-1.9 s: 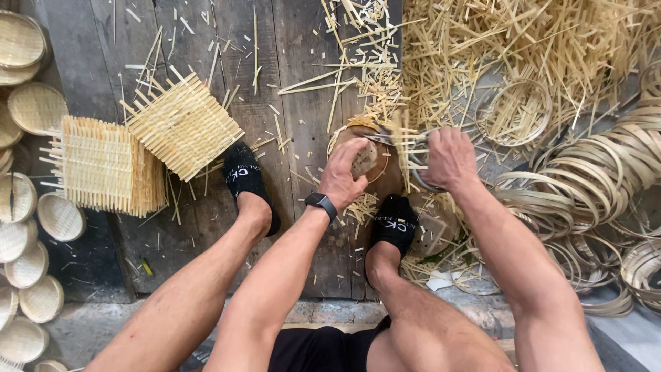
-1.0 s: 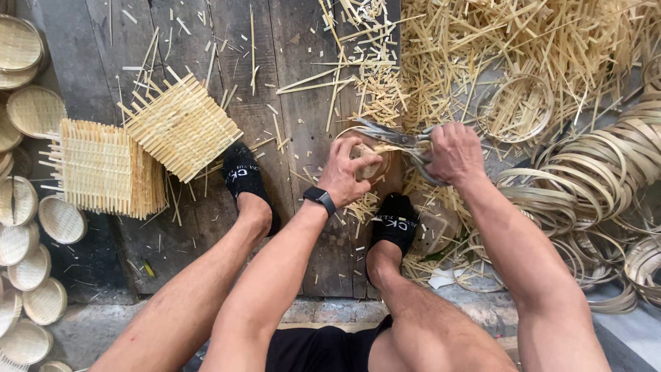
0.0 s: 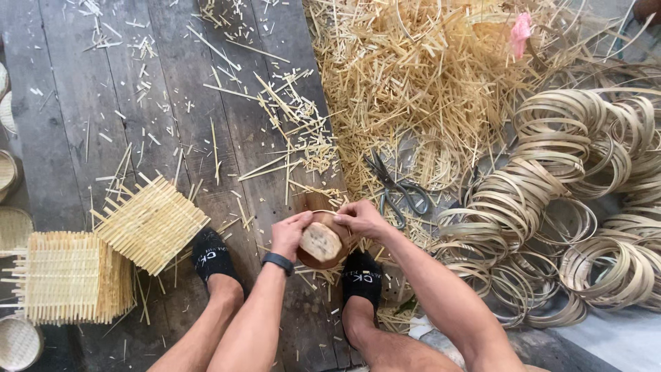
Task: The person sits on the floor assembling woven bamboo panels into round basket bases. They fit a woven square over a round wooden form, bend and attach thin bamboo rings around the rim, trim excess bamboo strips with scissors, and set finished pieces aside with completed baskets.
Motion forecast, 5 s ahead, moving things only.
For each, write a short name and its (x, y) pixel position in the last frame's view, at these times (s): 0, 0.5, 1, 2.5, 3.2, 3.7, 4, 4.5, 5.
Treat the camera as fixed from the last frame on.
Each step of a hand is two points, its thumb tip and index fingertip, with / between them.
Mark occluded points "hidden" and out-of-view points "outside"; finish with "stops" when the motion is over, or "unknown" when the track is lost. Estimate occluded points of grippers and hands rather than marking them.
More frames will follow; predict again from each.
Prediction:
round wooden form: (321, 241) (318, 229) (320, 222) (316, 206) (304, 209) hidden hidden hidden hidden
square woven bamboo panel: (153, 225) (153, 225) (153, 225) (153, 225) (165, 179) (290, 219) (295, 223) (294, 229) (294, 229)
thin bamboo ring: (321, 236) (319, 231) (317, 221) hidden hidden hidden hidden hidden hidden
left hand: (307, 213)/(308, 211) (306, 247)/(311, 244) (298, 212)/(298, 205) (300, 202)/(307, 205) (195, 209)/(192, 195) (277, 228)/(259, 215) (281, 230)/(278, 225) (266, 235)/(249, 226) (230, 230)/(211, 225)
right hand: (338, 221)/(339, 223) (338, 223)/(341, 225) (313, 231)/(331, 216) (340, 199)/(331, 198) (329, 202)/(334, 196) (324, 213)/(329, 211) (349, 226)/(372, 203) (474, 166)/(494, 157) (480, 227)/(486, 221)

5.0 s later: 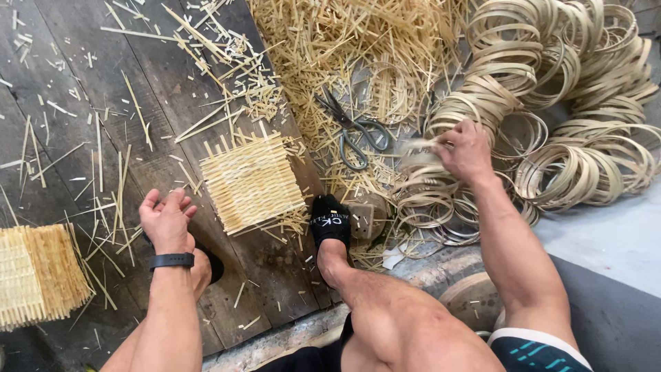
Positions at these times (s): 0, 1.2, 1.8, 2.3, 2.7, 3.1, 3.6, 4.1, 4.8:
thin bamboo ring: (429, 155) (366, 160) (322, 209) (312, 210) (250, 160) (237, 154) (260, 167) stops
left hand: (179, 192)/(157, 191) (312, 154)/(325, 149) (283, 162)/(301, 166) (237, 141)/(268, 178) (182, 141)/(204, 150) (186, 135)/(195, 148) (230, 172)/(225, 172) (232, 172)/(227, 171) (237, 167)/(234, 162)
right hand: (439, 148)/(444, 141) (425, 157)/(425, 153) (299, 177)/(294, 163) (261, 174)/(260, 168) (282, 107)/(277, 134) (263, 120)/(260, 135) (284, 151)/(284, 147) (282, 151)/(283, 145) (276, 156)/(283, 158)

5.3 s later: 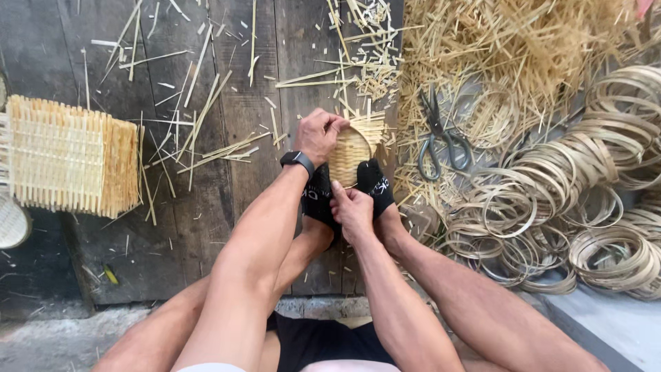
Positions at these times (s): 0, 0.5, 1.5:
square woven bamboo panel: (348, 153) (351, 152) (333, 157)
left hand: (343, 122)/(341, 123) (343, 117)/(338, 122) (309, 126)/(307, 134)
right hand: (336, 184)/(334, 199) (362, 153)/(363, 160) (325, 111)/(332, 112)

